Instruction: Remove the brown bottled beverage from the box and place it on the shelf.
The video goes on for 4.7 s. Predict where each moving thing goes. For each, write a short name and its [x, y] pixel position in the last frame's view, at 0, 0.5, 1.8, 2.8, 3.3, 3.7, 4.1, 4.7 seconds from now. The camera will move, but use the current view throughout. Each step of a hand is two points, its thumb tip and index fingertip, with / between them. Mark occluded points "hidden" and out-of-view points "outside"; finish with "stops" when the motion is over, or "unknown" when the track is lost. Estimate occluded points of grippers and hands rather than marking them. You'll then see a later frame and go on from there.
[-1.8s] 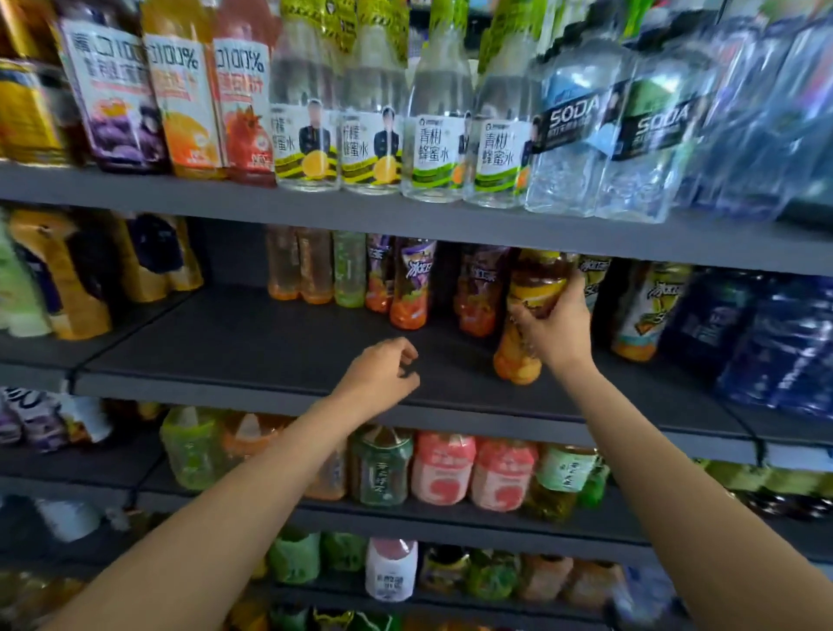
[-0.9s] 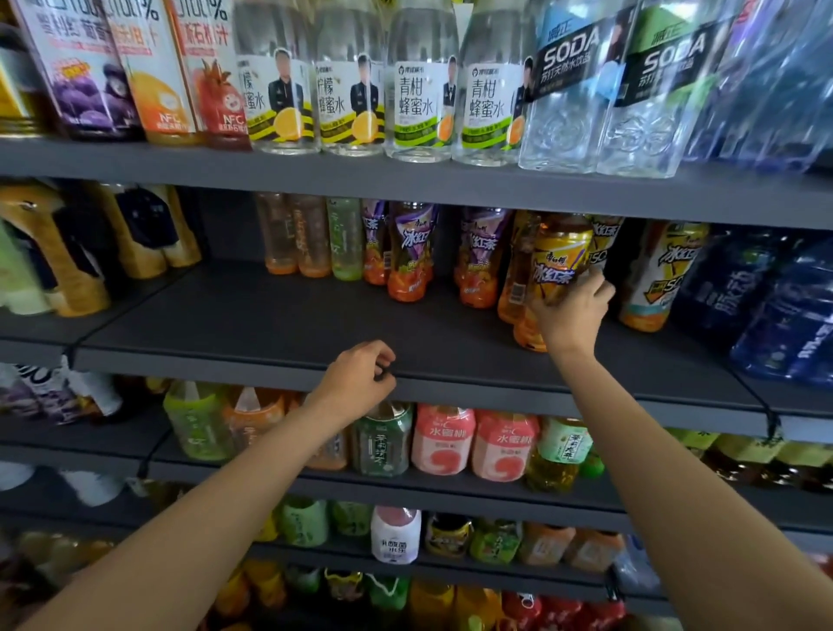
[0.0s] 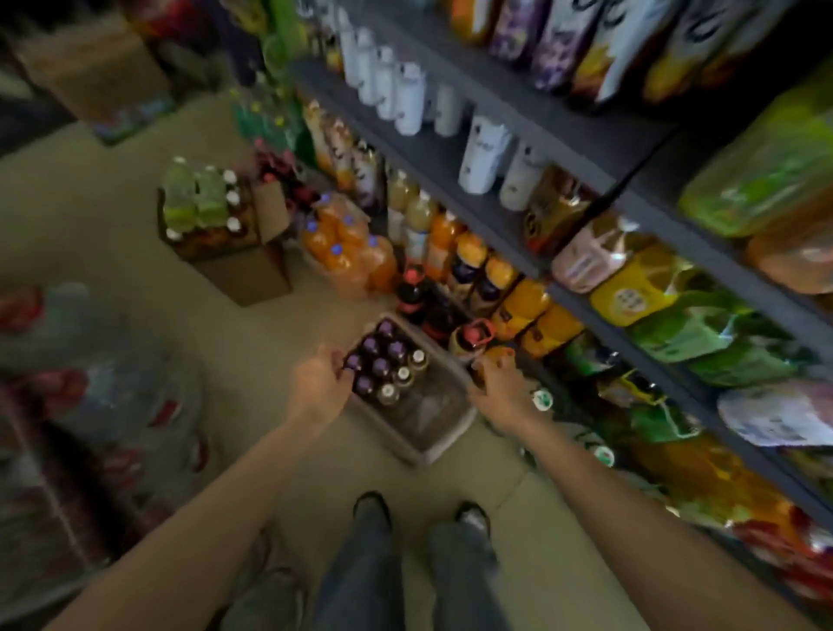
white-capped iced tea bottle: [388, 393] [388, 393] [344, 419] [630, 99] hidden outside hidden hidden
white-capped iced tea bottle: [404, 376] [404, 376] [394, 379] outside hidden hidden hidden hidden
left hand: [345, 370]/[339, 360] [341, 394]/[340, 390] [357, 415]/[348, 418] [676, 145]/[640, 93] unknown
right hand: [464, 390]/[472, 362] [397, 411]/[393, 390] [397, 382]/[393, 376] outside unknown

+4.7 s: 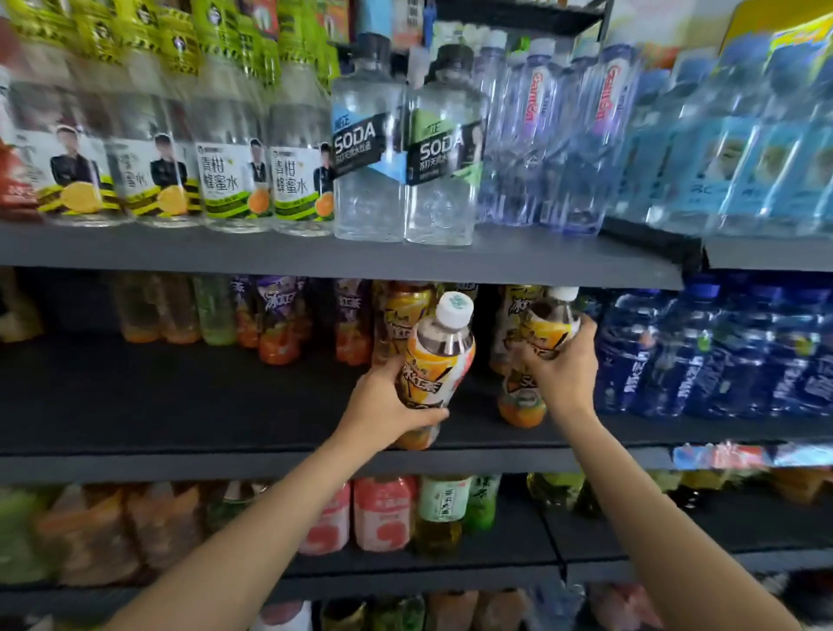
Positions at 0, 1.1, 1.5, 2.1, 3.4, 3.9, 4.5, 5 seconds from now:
white-capped iced tea bottle: [433, 371] [520, 350] [527, 345] stops
white-capped iced tea bottle: [538, 358] [582, 315] stops
white-capped iced tea bottle: outside outside outside outside outside outside [343, 367] [568, 366]
left hand: [448, 412]/[428, 364] [548, 363]/[507, 343] [476, 406]/[458, 371] outside outside outside [264, 432]/[282, 379] [416, 409]/[426, 379]
right hand: [516, 342]/[562, 317] [581, 356]/[594, 324] [536, 363]/[543, 330] outside outside outside [300, 400]/[344, 351] [539, 368]/[574, 362]

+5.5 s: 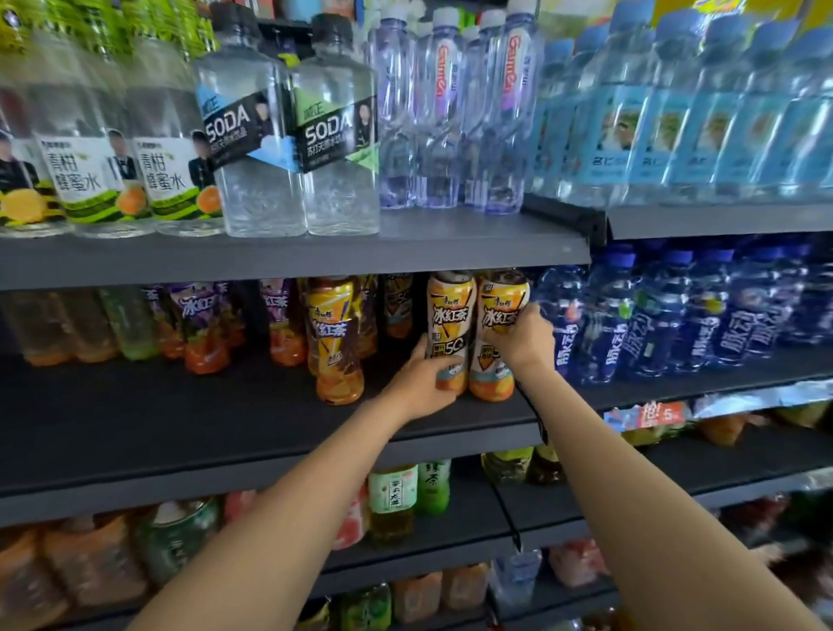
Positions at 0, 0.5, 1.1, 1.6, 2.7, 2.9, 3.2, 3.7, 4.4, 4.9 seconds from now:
left hand: [456, 390]/[460, 356] [419, 394]/[432, 367] outside unknown
right hand: [482, 331]/[516, 319] [474, 342]/[495, 315] outside outside outside outside outside outside outside outside

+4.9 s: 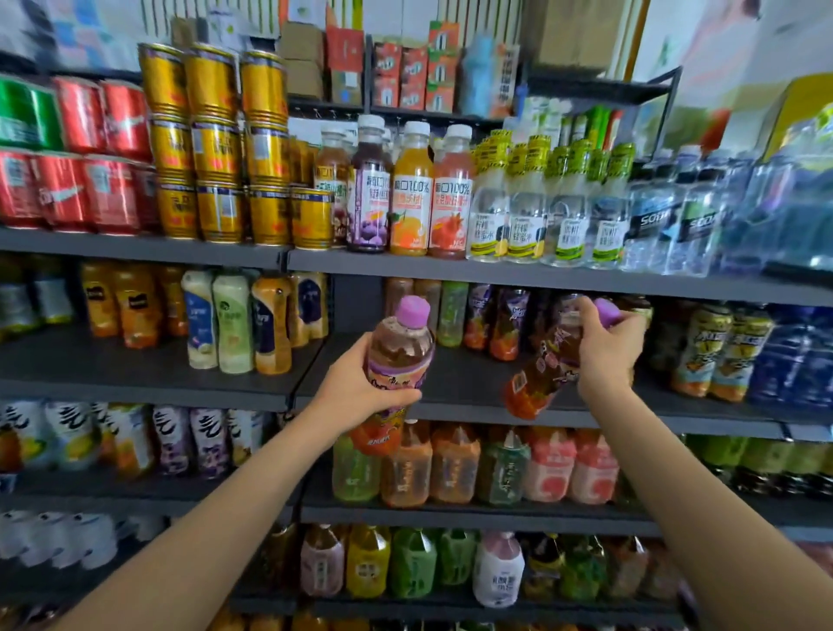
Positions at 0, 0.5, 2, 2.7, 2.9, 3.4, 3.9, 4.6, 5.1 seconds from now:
purple-capped iced tea bottle: [393, 375] [495, 331] [531, 323] [538, 320] stops
purple-capped iced tea bottle: [553, 360] [545, 333] [543, 324] [555, 322] stops
left hand: [422, 396]/[403, 341] [491, 354]/[468, 319] [518, 359]/[486, 339] [431, 380]/[422, 368] [307, 502]/[296, 492] outside outside outside outside
right hand: [582, 294]/[602, 316] [529, 301]/[554, 290] [541, 364]/[553, 345] [493, 353]/[496, 337] [368, 434]/[360, 412] outside outside outside outside

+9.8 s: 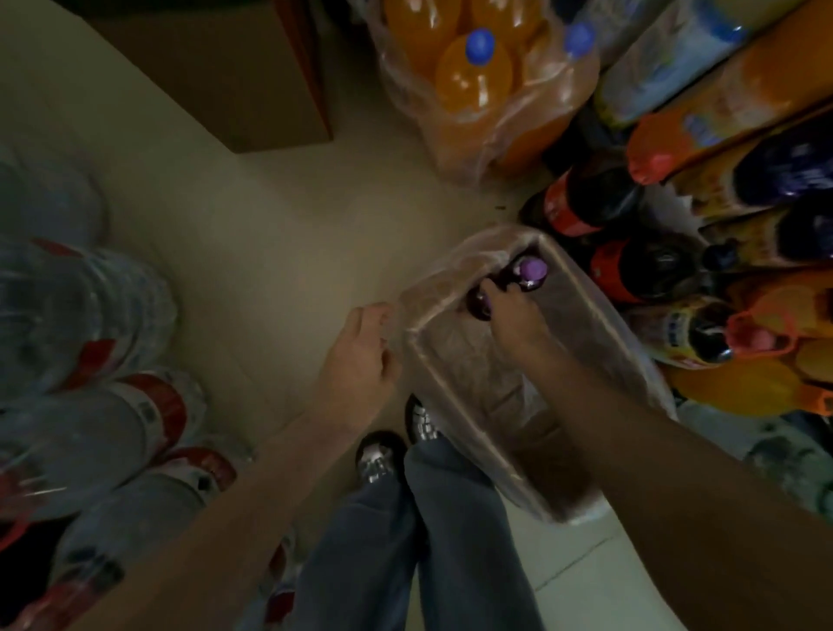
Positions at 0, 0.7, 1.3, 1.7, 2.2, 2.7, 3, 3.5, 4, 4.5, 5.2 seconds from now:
purple-capped iced tea bottle: [484, 301] [451, 278] [419, 355] hidden hidden hidden hidden hidden hidden hidden hidden
purple-capped iced tea bottle: [528, 272] [528, 272] [521, 311] hidden hidden hidden hidden hidden hidden hidden hidden
left hand: [383, 352]/[390, 309] [482, 298]/[452, 247] [456, 349]/[416, 314] unknown
right hand: [497, 306]/[485, 279] [542, 199]/[539, 205] [532, 298]/[544, 275] unknown

